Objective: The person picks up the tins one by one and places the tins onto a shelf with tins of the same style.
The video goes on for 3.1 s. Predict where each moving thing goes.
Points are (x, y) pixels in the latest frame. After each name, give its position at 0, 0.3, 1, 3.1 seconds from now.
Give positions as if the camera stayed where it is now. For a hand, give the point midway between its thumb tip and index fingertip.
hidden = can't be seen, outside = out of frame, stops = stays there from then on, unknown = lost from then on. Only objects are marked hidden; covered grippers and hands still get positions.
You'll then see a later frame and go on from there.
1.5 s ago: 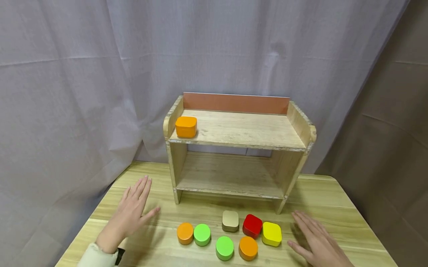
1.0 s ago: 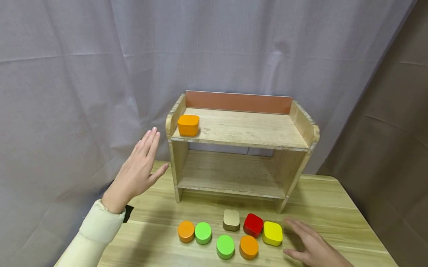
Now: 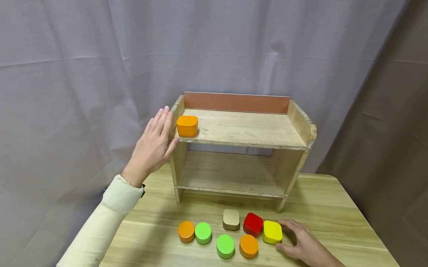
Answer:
yellow square tin: (272, 232) (272, 232) (275, 231) (243, 155)
right hand: (280, 232) (280, 232) (283, 232) (254, 157)

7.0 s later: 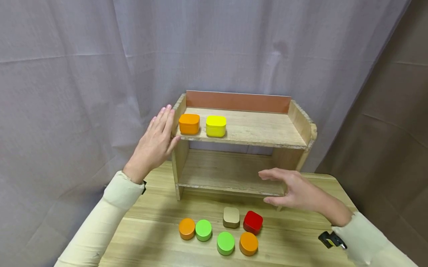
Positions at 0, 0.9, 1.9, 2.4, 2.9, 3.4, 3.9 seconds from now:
red square tin: (253, 222) (253, 222) (253, 222) (254, 219) (253, 215) (253, 207) (252, 185)

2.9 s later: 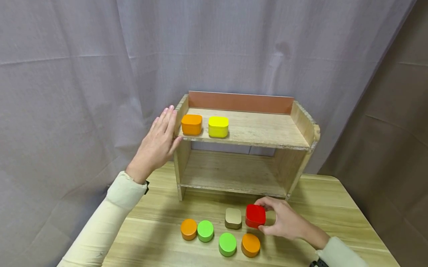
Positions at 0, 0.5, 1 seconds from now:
red square tin: (255, 216) (255, 209) (254, 186)
right hand: (262, 217) (263, 209) (262, 188)

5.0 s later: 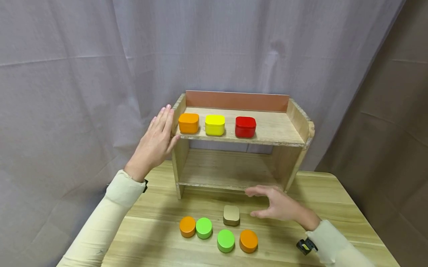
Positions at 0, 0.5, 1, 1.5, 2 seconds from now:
gold square tin: (231, 215) (231, 215) (231, 215) (235, 215) (245, 208)

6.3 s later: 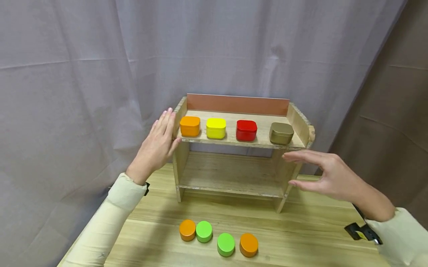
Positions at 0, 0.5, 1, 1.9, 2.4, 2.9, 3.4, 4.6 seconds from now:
orange round tin: (249, 245) (249, 245) (249, 245) (249, 246) (242, 233) (229, 216) (214, 203) (191, 177)

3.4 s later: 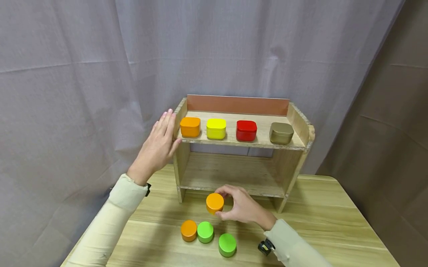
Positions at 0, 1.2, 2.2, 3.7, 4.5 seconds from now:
orange round tin: (215, 203) (192, 177) stops
right hand: (222, 204) (199, 178) (204, 174) (236, 236) (234, 243)

